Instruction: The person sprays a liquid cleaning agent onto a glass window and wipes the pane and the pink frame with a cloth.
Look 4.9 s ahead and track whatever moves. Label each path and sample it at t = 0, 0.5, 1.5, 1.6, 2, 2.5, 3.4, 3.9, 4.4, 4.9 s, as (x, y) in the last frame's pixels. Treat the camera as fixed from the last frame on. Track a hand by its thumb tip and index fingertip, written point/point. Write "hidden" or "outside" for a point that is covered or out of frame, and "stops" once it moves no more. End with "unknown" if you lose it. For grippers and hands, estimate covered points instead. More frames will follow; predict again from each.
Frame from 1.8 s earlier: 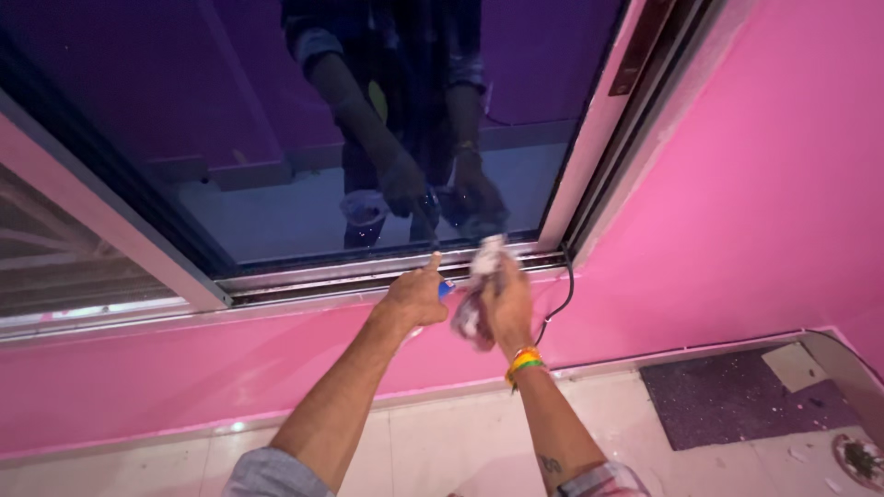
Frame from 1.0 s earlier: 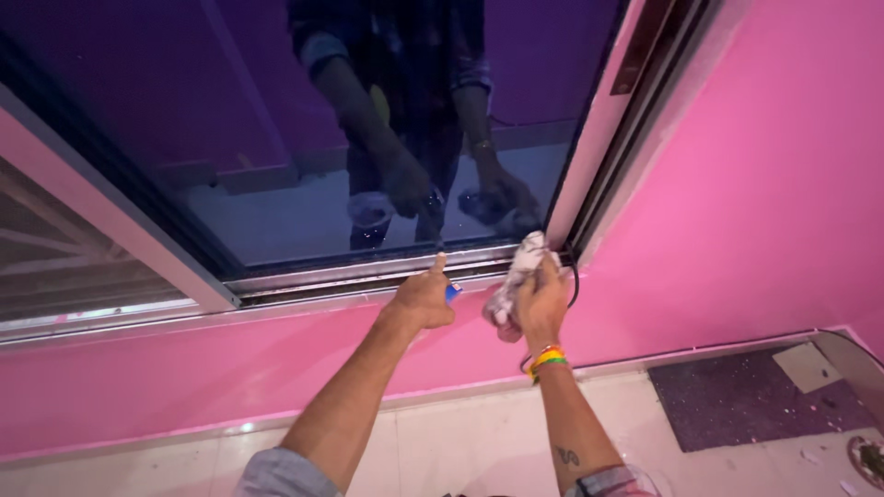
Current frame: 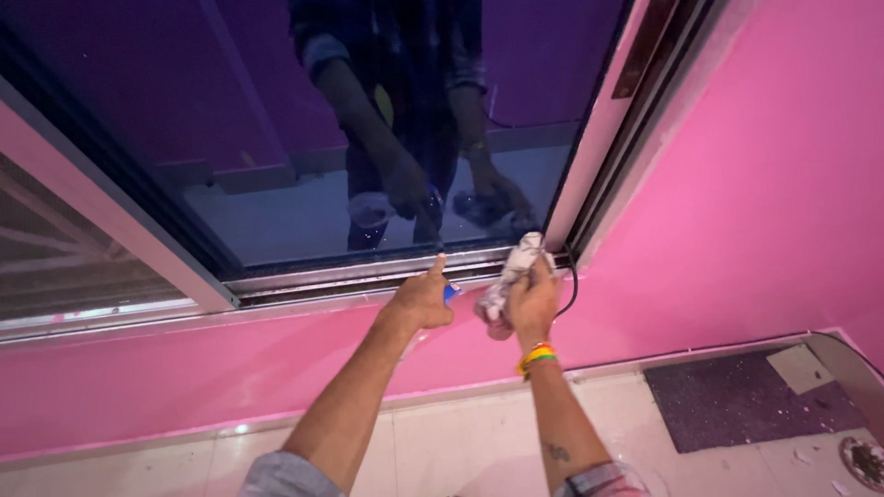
crumpled white and maroon cloth: (508, 283) (509, 284) (496, 285) (504, 287) (496, 292) (488, 291) (522, 285) (530, 283) (522, 282) (523, 281)
right hand: (525, 276)/(521, 251) (521, 275)/(516, 259) (512, 275)/(509, 255) (522, 279)/(521, 256) (512, 281)/(514, 260) (504, 282)/(508, 259) (544, 271)/(552, 255) (551, 276)/(561, 259) (544, 274)/(551, 256) (543, 274)/(545, 256)

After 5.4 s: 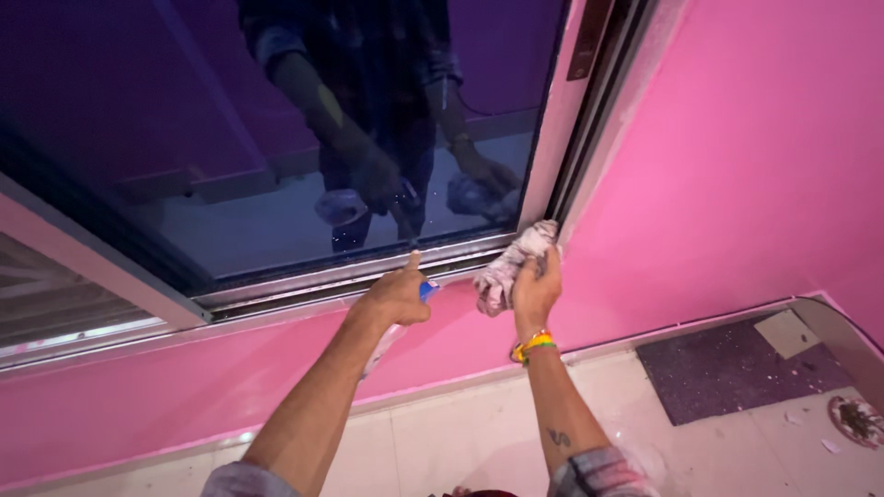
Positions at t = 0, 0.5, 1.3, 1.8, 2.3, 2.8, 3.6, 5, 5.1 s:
crumpled white and maroon cloth: (510, 268) (502, 272) (454, 292) (462, 288) (448, 291) (460, 287) (482, 283) (492, 279) (478, 284)
left hand: (411, 312)/(417, 293) (409, 312)/(421, 291) (414, 311)/(416, 265) (413, 311)/(414, 262) (415, 308)/(416, 262) (414, 305)/(413, 252) (412, 313)/(419, 281) (413, 308)/(418, 269) (414, 315)/(411, 265)
right hand: (533, 256)/(548, 240) (523, 260)/(528, 244) (465, 279)/(467, 255) (487, 272)/(494, 254) (469, 283)/(466, 259) (473, 273)/(474, 251) (497, 271)/(501, 247) (493, 263)/(502, 247) (486, 268)/(499, 247)

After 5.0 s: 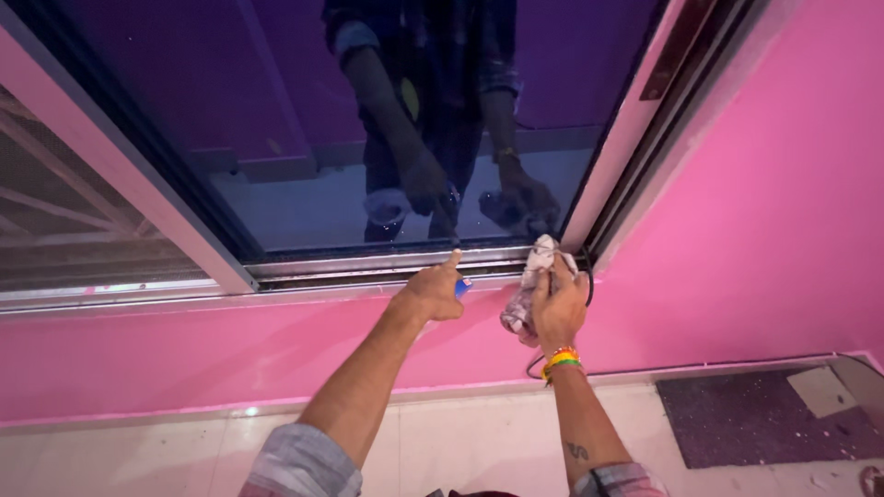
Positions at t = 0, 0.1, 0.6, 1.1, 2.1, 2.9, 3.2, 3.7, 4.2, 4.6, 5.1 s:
clear spray bottle with blue nozzle: (459, 290) (458, 293) (458, 288) (425, 285) (343, 296) (255, 310) (227, 322) (209, 312) (333, 292) (394, 280) (425, 295)
crumpled white and maroon cloth: (532, 287) (518, 290) (525, 286) (518, 289) (422, 297) (381, 305) (282, 311) (261, 317) (384, 303) (468, 283) (530, 285)
left hand: (451, 305)/(458, 268) (451, 311)/(453, 264) (450, 306)/(457, 276) (429, 299)/(430, 286) (345, 309)/(351, 284) (257, 317)/(263, 301) (229, 331)/(238, 313) (222, 317)/(233, 283) (338, 301)/(347, 271) (400, 288)/(405, 264) (430, 304)/(433, 286)
right hand: (535, 271)/(546, 257) (528, 275)/(543, 257) (531, 269)/(534, 258) (523, 270)/(529, 258) (430, 274)/(433, 265) (395, 284)/(407, 269) (297, 290)/(312, 270) (266, 294)/(274, 277) (396, 279)/(403, 266) (480, 261)/(489, 246) (548, 265)/(558, 256)

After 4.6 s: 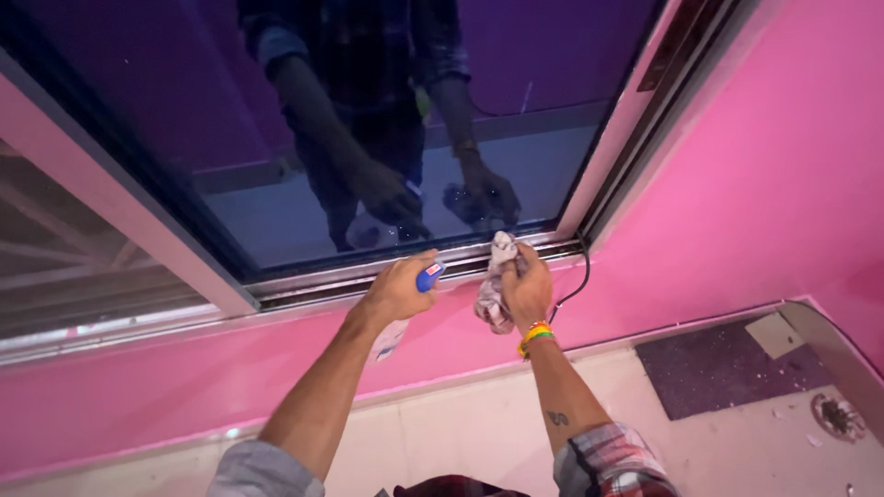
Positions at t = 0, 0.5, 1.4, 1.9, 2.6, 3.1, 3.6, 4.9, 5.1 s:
clear spray bottle with blue nozzle: (425, 280) (456, 294) (330, 320) (310, 324) (259, 318) (201, 323) (199, 323) (174, 292) (174, 288)
crumpled white and maroon cloth: (496, 282) (552, 281) (400, 305) (338, 305) (311, 321) (266, 329) (271, 333) (239, 323) (219, 317)
left hand: (433, 288)/(435, 264) (462, 304)/(464, 286) (334, 337)/(335, 317) (318, 346)/(331, 308) (263, 325)/(269, 301) (216, 335)/(215, 322) (213, 331)/(211, 321) (188, 294)/(184, 280) (185, 290)/(182, 284)
right hand: (509, 259)/(516, 244) (571, 262)/(579, 253) (415, 282)/(422, 272) (342, 292)/(354, 278) (315, 299)/(321, 281) (267, 306)/(277, 278) (268, 310)/(282, 283) (239, 298)/(253, 268) (223, 296)/(235, 262)

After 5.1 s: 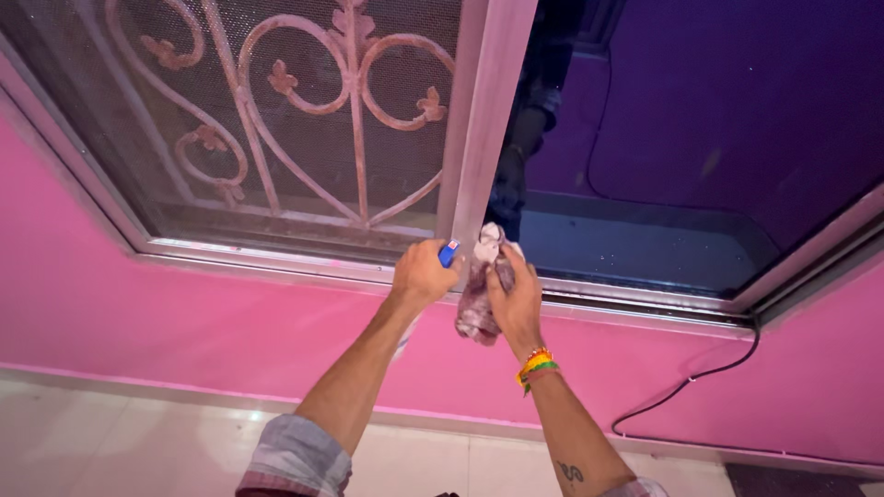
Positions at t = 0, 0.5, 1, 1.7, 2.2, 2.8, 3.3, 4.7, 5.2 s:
clear spray bottle with blue nozzle: (446, 257) (431, 241) (422, 253) (426, 251) (421, 245) (418, 244) (419, 244) (415, 254) (421, 245)
crumpled white and maroon cloth: (481, 286) (474, 239) (463, 289) (472, 241) (460, 270) (466, 239) (458, 275) (466, 250) (461, 278)
left hand: (460, 259)/(448, 256) (449, 242)/(439, 240) (437, 260)/(435, 253) (432, 260)/(436, 253) (431, 254)/(437, 247) (430, 250)/(435, 242) (435, 247)/(436, 239) (427, 263)/(433, 243) (435, 255)/(442, 233)
right hand: (491, 270)/(504, 245) (479, 247)/(494, 222) (470, 290)/(476, 270) (476, 249)/(491, 227) (460, 276)/(476, 249) (464, 251)/(480, 224) (457, 274)/(478, 248) (472, 262)/(481, 232) (472, 284)/(469, 253)

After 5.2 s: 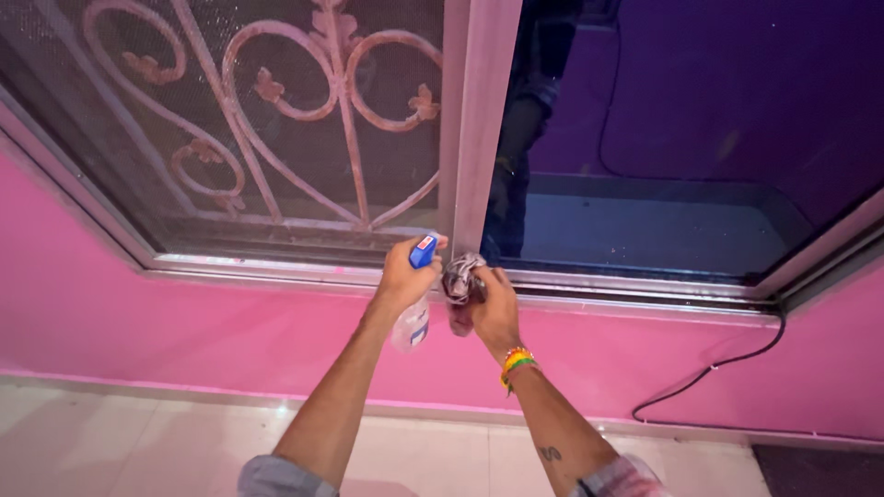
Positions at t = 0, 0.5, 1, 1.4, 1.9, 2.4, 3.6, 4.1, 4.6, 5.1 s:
clear spray bottle with blue nozzle: (420, 255) (415, 247) (418, 252) (443, 248) (418, 231) (418, 225) (419, 215) (408, 214) (416, 195) (436, 196)
crumpled white and maroon cloth: (463, 289) (459, 267) (470, 300) (496, 259) (474, 228) (484, 194) (462, 231) (460, 215) (473, 209) (478, 243)
left hand: (435, 266)/(442, 242) (432, 251)/(440, 227) (446, 254)/(446, 254) (465, 237)/(453, 252) (439, 223)/(438, 230) (441, 217)/(436, 220) (439, 208)/(439, 210) (433, 203)/(430, 218) (446, 182)/(446, 192) (465, 181)/(460, 198)
right hand: (475, 294)/(470, 263) (468, 273)/(469, 245) (480, 296)/(488, 267) (508, 263)/(526, 234) (481, 237)/(499, 207) (497, 202)/(515, 172) (472, 239)/(477, 206) (472, 223)/(485, 189) (483, 217)/(493, 182) (493, 245)/(496, 212)

